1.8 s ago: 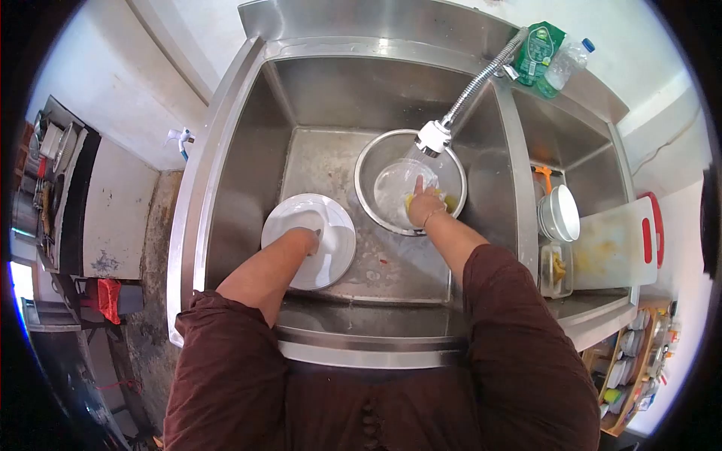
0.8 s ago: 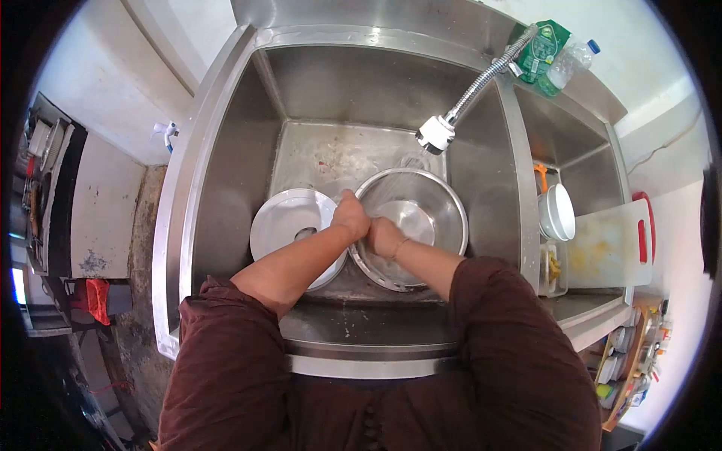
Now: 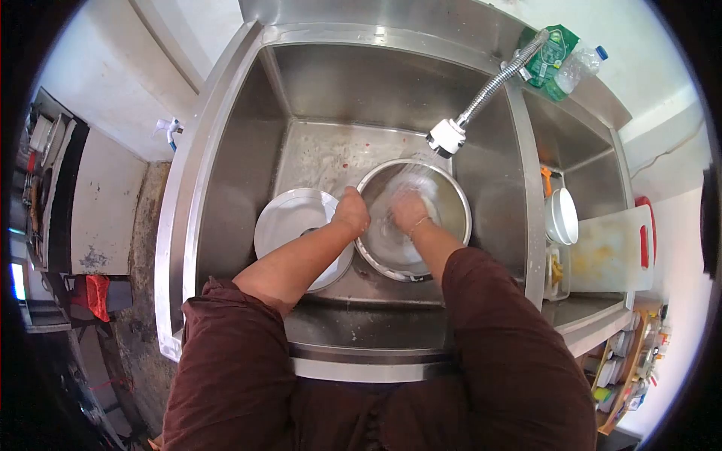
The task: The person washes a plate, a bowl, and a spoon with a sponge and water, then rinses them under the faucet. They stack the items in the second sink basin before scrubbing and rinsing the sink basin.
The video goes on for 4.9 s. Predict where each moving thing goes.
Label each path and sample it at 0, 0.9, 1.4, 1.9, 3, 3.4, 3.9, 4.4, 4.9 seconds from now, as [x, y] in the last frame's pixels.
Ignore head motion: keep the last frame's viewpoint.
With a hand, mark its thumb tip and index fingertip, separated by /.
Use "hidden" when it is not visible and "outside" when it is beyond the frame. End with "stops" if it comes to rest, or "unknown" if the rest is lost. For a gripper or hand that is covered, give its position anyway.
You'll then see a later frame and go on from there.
stainless steel mixing bowl: [412, 220] [414, 218] [413, 206] [413, 181] [402, 178] [405, 181] [400, 181] stops
yellow sponge: hidden hidden [386, 249] hidden [393, 224] [384, 225] [397, 227] [411, 222] [414, 219]
left hand: [358, 207]/[351, 195] [366, 198]/[352, 190] [364, 197]/[352, 192] [380, 195]/[362, 196] [356, 179]/[344, 171] [362, 179]/[349, 176] [352, 176]/[340, 165] [353, 177]/[342, 166] [346, 163]/[340, 149]
right hand: [389, 201]/[390, 196] [364, 214]/[363, 203] [371, 226]/[371, 228] [390, 224]/[389, 213] [405, 226]/[402, 221] [398, 229]/[397, 217] [411, 225]/[409, 221] [422, 220]/[420, 214] [430, 217]/[423, 211]

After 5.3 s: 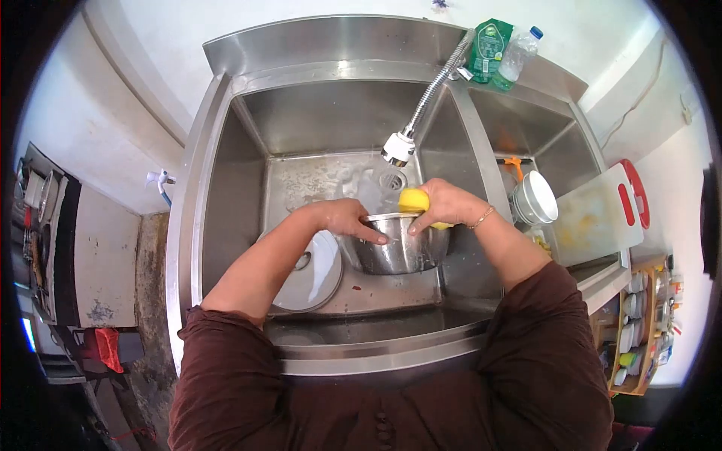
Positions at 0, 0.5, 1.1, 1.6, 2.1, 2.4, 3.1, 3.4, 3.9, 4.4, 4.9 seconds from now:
stainless steel mixing bowl: [400, 240] [405, 216] [393, 265] [371, 240] [341, 219] [320, 199] [287, 180] [255, 146] [275, 143] [308, 173] [351, 183]
yellow sponge: [415, 202] [384, 240] [416, 213] [451, 258] [428, 155] [442, 192] [367, 51] [380, 168] [322, 224] [580, 226] [567, 244]
left hand: [385, 237]/[364, 232] [388, 195]/[380, 208] [400, 228]/[396, 237] [301, 185]/[319, 192] [261, 166]/[288, 171] [228, 151]/[259, 154] [181, 136]/[209, 138] [165, 123]/[191, 116] [297, 193]/[280, 189] [317, 206]/[292, 211] [347, 208]/[328, 206]
right hand: [415, 232]/[415, 212] [388, 235]/[404, 208] [418, 204]/[421, 200] [445, 224]/[422, 226] [420, 162]/[428, 135] [441, 174]/[444, 156] [332, 24]/[336, 39] [395, 124]/[369, 123] [332, 188]/[317, 183] [575, 226]/[580, 187] [565, 246]/[561, 233]

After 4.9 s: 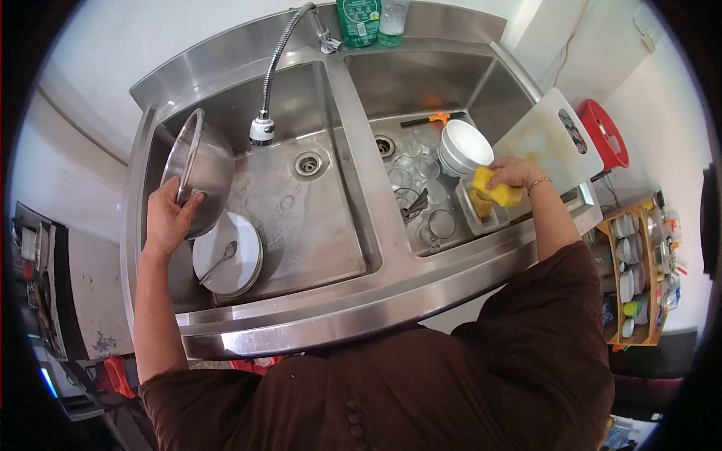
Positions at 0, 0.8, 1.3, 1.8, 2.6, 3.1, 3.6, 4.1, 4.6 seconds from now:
stainless steel mixing bowl: [200, 171] [186, 182] [167, 187] [166, 182] [208, 173] [220, 178] [194, 182] [171, 187] [190, 185]
yellow sponge: [496, 187] [481, 203] stops
metal spoon: [220, 262] [220, 262] [220, 262] [272, 225] [442, 126] [416, 189] hidden hidden hidden
left hand: [200, 191]/[186, 193] [205, 198]/[191, 197] [195, 195]/[184, 195] [194, 191]/[185, 191] [211, 191]/[196, 198] [221, 191]/[207, 195] [209, 190]/[197, 193] [193, 186]/[182, 191] [206, 190]/[195, 193]
right hand: [491, 189]/[488, 177] [404, 164]/[404, 166] [251, 236]/[257, 227] [224, 268]/[213, 262] [434, 142]/[432, 141] [425, 182]/[423, 178] [270, 240]/[279, 228] [272, 197]/[290, 195] [248, 121]/[254, 122]

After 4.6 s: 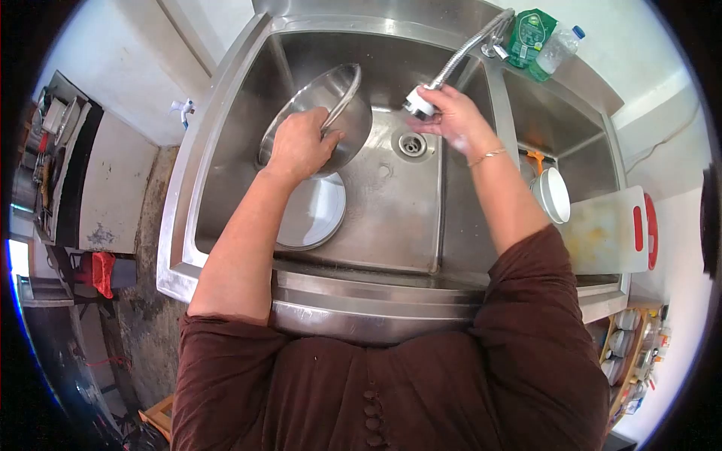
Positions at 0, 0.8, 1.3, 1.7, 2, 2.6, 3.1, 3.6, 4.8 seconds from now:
stainless steel mixing bowl: [320, 118] [341, 126] [341, 133] [682, 171] [668, 165] [606, 146] [597, 161] [594, 163] [589, 172]
stack of round white plates: [305, 207] [305, 207] [305, 207] [305, 207] [301, 202] [306, 215] [371, 215] [397, 213] [394, 211]
flexible faucet with white spray head: [421, 104] [468, 131] stops
left hand: [340, 133]/[322, 130] [359, 153]/[346, 144] [323, 172]/[317, 154] [230, 63]/[249, 60] [290, 179]/[278, 165] [292, 200]/[275, 186] [355, 201]/[348, 200] [376, 209]/[370, 204] [373, 205]/[369, 200]
right hand: [423, 87]/[419, 88] [459, 148]/[470, 133] [379, 177]/[371, 157] [633, 169]/[647, 132] [669, 210]/[678, 200] [608, 194]/[614, 184] [593, 200]/[598, 191] [588, 199]/[596, 187] [579, 204]/[586, 194]

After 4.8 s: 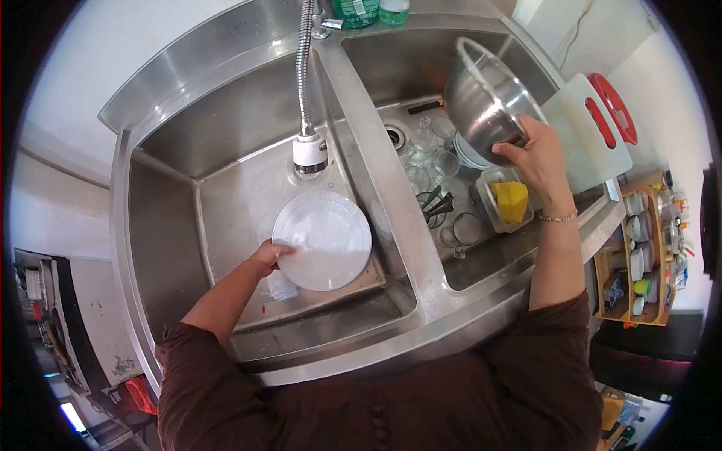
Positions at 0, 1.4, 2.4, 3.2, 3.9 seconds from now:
stainless steel mixing bowl: [492, 99] [499, 113] stops
stack of round white plates: [322, 241] [304, 247] [229, 263] [154, 290] [515, 130]
left hand: [295, 248]/[294, 242] [274, 251]/[274, 228] [209, 272]/[215, 251] [190, 234]/[215, 214] [406, 73]/[371, 82]
right hand: [501, 145]/[505, 127] [491, 127]/[510, 102] [254, 238]/[261, 214] [186, 263]/[144, 223] [584, 122]/[557, 67]

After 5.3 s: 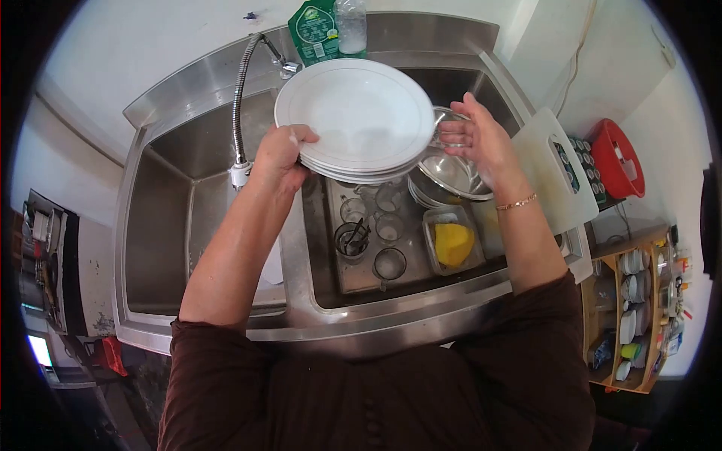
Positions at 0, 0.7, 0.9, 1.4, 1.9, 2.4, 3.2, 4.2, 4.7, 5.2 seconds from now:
stainless steel mixing bowl: [453, 161] [451, 154] [450, 157] [489, 84] [482, 94] [484, 100] [473, 122] [463, 133] [460, 155] [452, 153]
stack of round white plates: [354, 120] [345, 130] [355, 130] [375, 140] [438, 166] [444, 174] [441, 177] [448, 184] [436, 182] [436, 182]
left hand: [315, 128]/[314, 115] [322, 136]/[307, 124] [333, 136]/[320, 128] [344, 145]/[337, 130] [418, 170]/[412, 157] [424, 175]/[416, 158] [425, 178]/[406, 169] [424, 165]/[393, 162] [372, 180]/[368, 169] [229, 244]/[231, 241]
right hand: [472, 93]/[448, 109] [464, 178]/[462, 171] [469, 173]/[476, 167] [524, 140]/[529, 130] [515, 150]/[522, 141] [512, 152]/[518, 142] [494, 162]/[499, 150] [478, 169]/[484, 163] [465, 179]/[468, 174] [459, 189]/[461, 179]

